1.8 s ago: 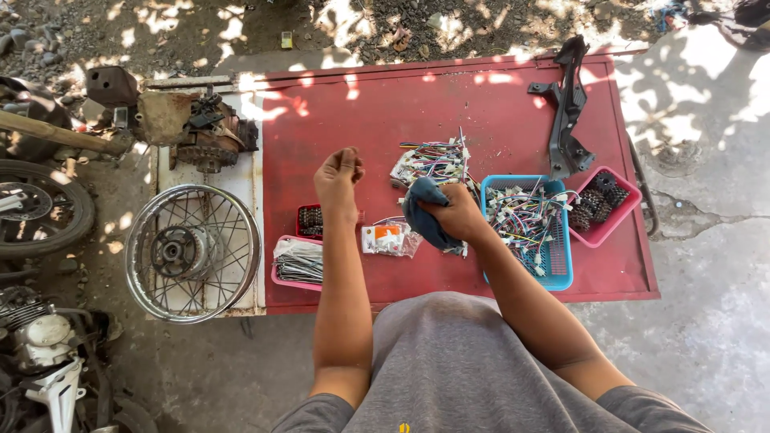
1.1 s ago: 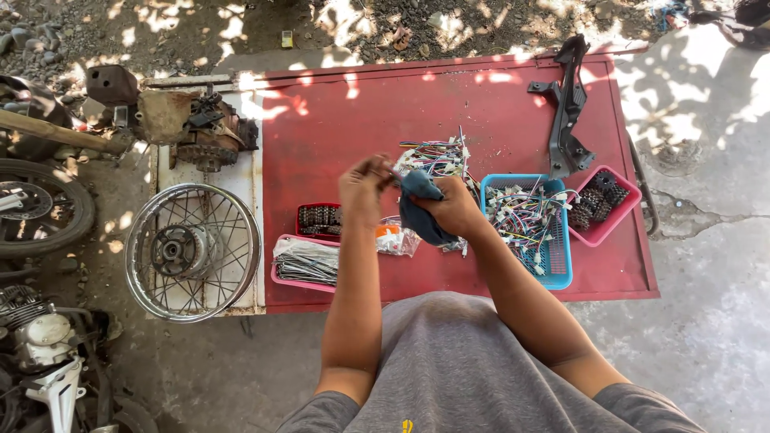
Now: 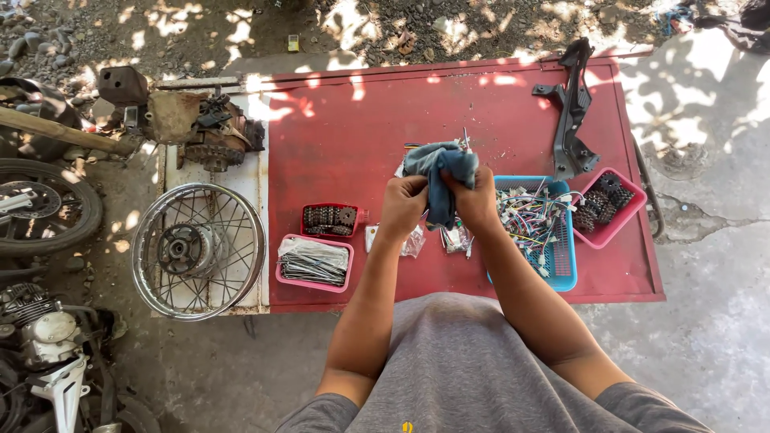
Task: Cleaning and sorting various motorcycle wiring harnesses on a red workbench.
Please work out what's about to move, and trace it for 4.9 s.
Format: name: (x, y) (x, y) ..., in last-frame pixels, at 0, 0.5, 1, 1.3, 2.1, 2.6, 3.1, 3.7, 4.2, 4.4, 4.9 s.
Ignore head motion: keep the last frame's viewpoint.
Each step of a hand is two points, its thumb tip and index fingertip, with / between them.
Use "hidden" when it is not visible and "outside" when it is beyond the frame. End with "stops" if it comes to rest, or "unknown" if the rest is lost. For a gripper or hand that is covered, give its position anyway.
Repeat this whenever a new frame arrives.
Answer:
blue cleaning cloth: (442, 176) (461, 169) (507, 168) (504, 188) (534, 244) (551, 246) (546, 243) (454, 231) (426, 250) (423, 257) (417, 252)
short wiring harness with white connector: (409, 155) (443, 169) (478, 184) (482, 188) (494, 191) (528, 208) hidden hidden hidden hidden hidden
left hand: (434, 181)/(440, 188) (452, 181)/(458, 184) (474, 190)/(477, 192) (483, 190)/(484, 191) (503, 187)/(496, 186) (522, 206)/(520, 208) (509, 208)/(507, 206) (446, 237)/(452, 235) (409, 241)/(411, 242) (408, 243)/(405, 237) (411, 244)/(406, 235)
right hand: (440, 171)/(439, 171) (475, 150)/(467, 153) (517, 154)/(514, 154) (507, 168)/(505, 176) (540, 228)/(557, 187) (558, 227)/(558, 199) (559, 216)/(559, 204) (449, 222)/(447, 213) (423, 235)/(424, 241) (419, 243)/(418, 241) (412, 240)/(409, 232)

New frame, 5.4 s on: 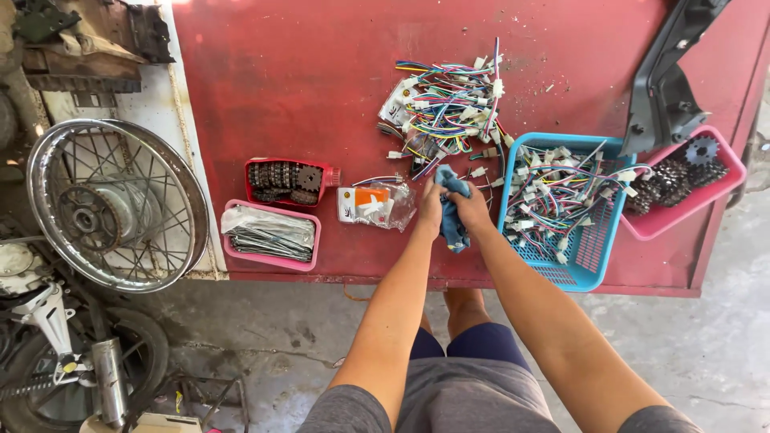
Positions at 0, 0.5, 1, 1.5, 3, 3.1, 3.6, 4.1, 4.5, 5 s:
blue cleaning cloth: (451, 207) (487, 259) (500, 276) (492, 278) (563, 271) (606, 263) (530, 300) (543, 281) (521, 307) (585, 301)
wiring harness with orange, yellow, green and blue wires: hidden (463, 235) (458, 244) (456, 282) (520, 314) (547, 310) (633, 298) (556, 320) (636, 291) (513, 332)
left hand: (442, 187)/(445, 171) (468, 237)/(461, 237) (474, 276)/(468, 264) (461, 297)/(464, 267) (517, 355)/(508, 333) (513, 358)/(505, 339) (527, 368)/(520, 342) (497, 352)/(500, 333) (502, 335)/(483, 290) (518, 361)/(520, 331)
right hand: (449, 194)/(450, 187) (491, 263)/(488, 240) (517, 266)/(513, 241) (508, 274)/(496, 252) (610, 257)/(612, 251) (683, 255)/(678, 243) (550, 288)/(544, 278) (627, 278)/(582, 261) (538, 299)/(531, 284) (622, 293)/(618, 284)

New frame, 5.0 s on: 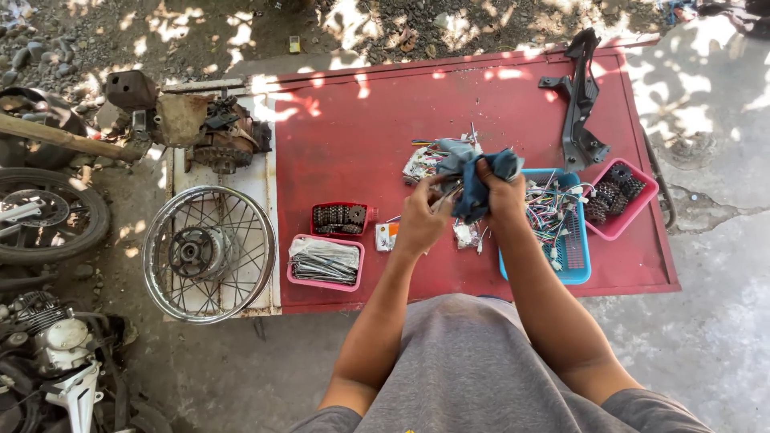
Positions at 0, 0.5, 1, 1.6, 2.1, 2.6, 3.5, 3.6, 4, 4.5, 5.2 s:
blue cleaning cloth: (474, 176) (479, 173) (450, 188) (444, 187) (413, 213) (391, 214) (384, 222) (382, 221) (389, 237) (416, 219) (433, 202)
wiring harness with orange, yellow, green and blue wires: (448, 196) (450, 199) (405, 168) (380, 170) (377, 177) (335, 192) (328, 203) (324, 208) (341, 199) (372, 188) (390, 182)
left hand: (450, 199)/(446, 184) (454, 205)/(451, 192) (433, 187)/(436, 185) (401, 178)/(403, 178) (401, 198)/(401, 199) (361, 207)/(363, 209) (349, 213)/(353, 214) (343, 211)/(346, 211) (368, 208)/(373, 206) (405, 201)/(407, 196) (417, 193)/(419, 189)
right hand: (482, 160)/(483, 163) (491, 153)/(488, 157) (449, 185)/(450, 180) (456, 183)/(441, 180) (413, 209)/(408, 199) (409, 209)/(394, 200) (398, 204)/(390, 198) (390, 208)/(396, 190) (392, 209)/(383, 212) (414, 212)/(417, 201) (433, 200)/(449, 172)

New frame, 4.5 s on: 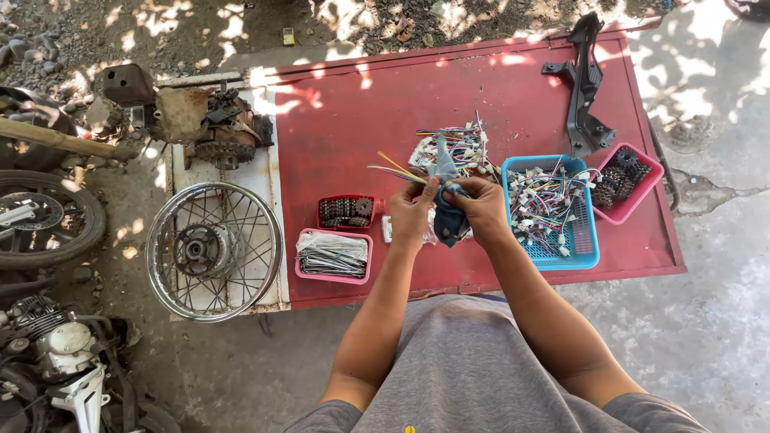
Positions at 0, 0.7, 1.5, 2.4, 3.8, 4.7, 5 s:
blue cleaning cloth: (449, 202) (469, 183) (473, 196) (563, 229) (474, 212) (427, 245) (422, 249)
wiring harness with orange, yellow, green and blue wires: (403, 172) (423, 165) (503, 166) (543, 191) hidden hidden hidden
left hand: (439, 183)/(439, 179) (450, 175)/(450, 171) (475, 190)/(482, 189) (517, 201)/(520, 205) (463, 204)/(463, 214) (411, 230)/(411, 227) (415, 234)/(411, 224)
right hand: (446, 195)/(449, 183) (469, 181)/(485, 152) (488, 180)/(476, 184) (617, 188)/(563, 195) (471, 202)/(467, 188) (427, 230)/(421, 225) (420, 230)/(420, 220)

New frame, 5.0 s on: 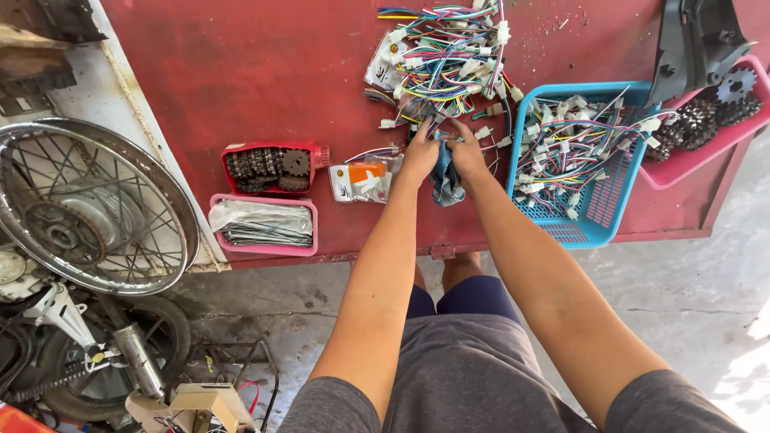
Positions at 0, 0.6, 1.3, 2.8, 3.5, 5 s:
blue cleaning cloth: (445, 174) (444, 199) (536, 191) (545, 251) (663, 282) (597, 237)
wiring harness with red, white and blue wires: (433, 124) (430, 142) (508, 204) hidden hidden (487, 237)
left hand: (437, 140)/(432, 115) (446, 142)/(437, 148) (526, 199)/(530, 178) (533, 347)/(507, 309) (649, 335)/(625, 294) (532, 283)/(542, 259)
right hand: (446, 143)/(448, 118) (437, 166)/(433, 156) (552, 181)/(546, 167) (555, 246)/(546, 224) (685, 283)/(671, 261) (620, 227)/(603, 214)

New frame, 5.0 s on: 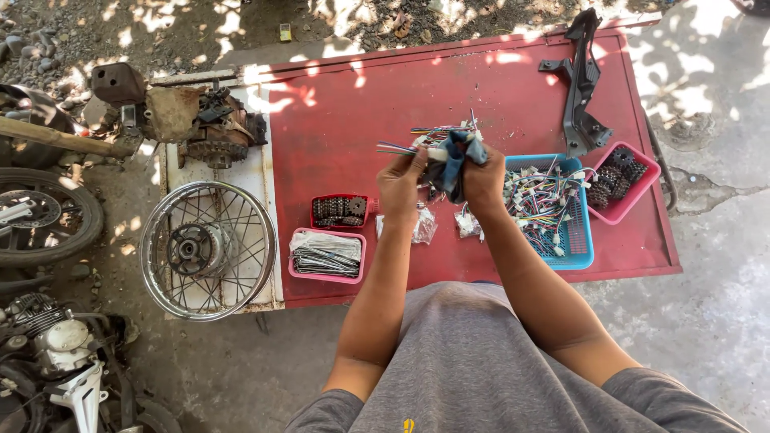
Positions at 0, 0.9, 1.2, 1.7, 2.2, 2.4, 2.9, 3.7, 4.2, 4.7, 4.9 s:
blue cleaning cloth: (454, 162) (409, 178) (393, 181) (391, 187) (393, 186) (402, 183) (396, 199) (400, 194) (391, 206) (439, 227) (472, 229)
wiring harness with red, white and blue wires: (411, 152) (373, 175) (359, 175) (356, 178) (357, 183) (359, 183) (360, 184) (368, 180) (357, 172) (432, 199) (457, 202)
left hand: (424, 152)/(427, 151) (395, 174)/(396, 170) (382, 177)/(384, 173) (376, 180)/(384, 184) (377, 183)/(384, 190) (374, 181)/(383, 186) (376, 185)/(382, 185) (374, 182)/(380, 180) (368, 180)/(375, 180) (424, 198)/(428, 209) (451, 201)/(455, 201)
right hand: (456, 154)/(450, 152) (413, 158)/(412, 166) (395, 175)/(396, 166) (388, 192)/(386, 181) (389, 190)/(385, 181) (396, 180)/(402, 174) (386, 195)/(392, 184) (416, 176)/(405, 177) (385, 190)/(388, 190) (441, 195)/(443, 191) (478, 192)/(474, 199)

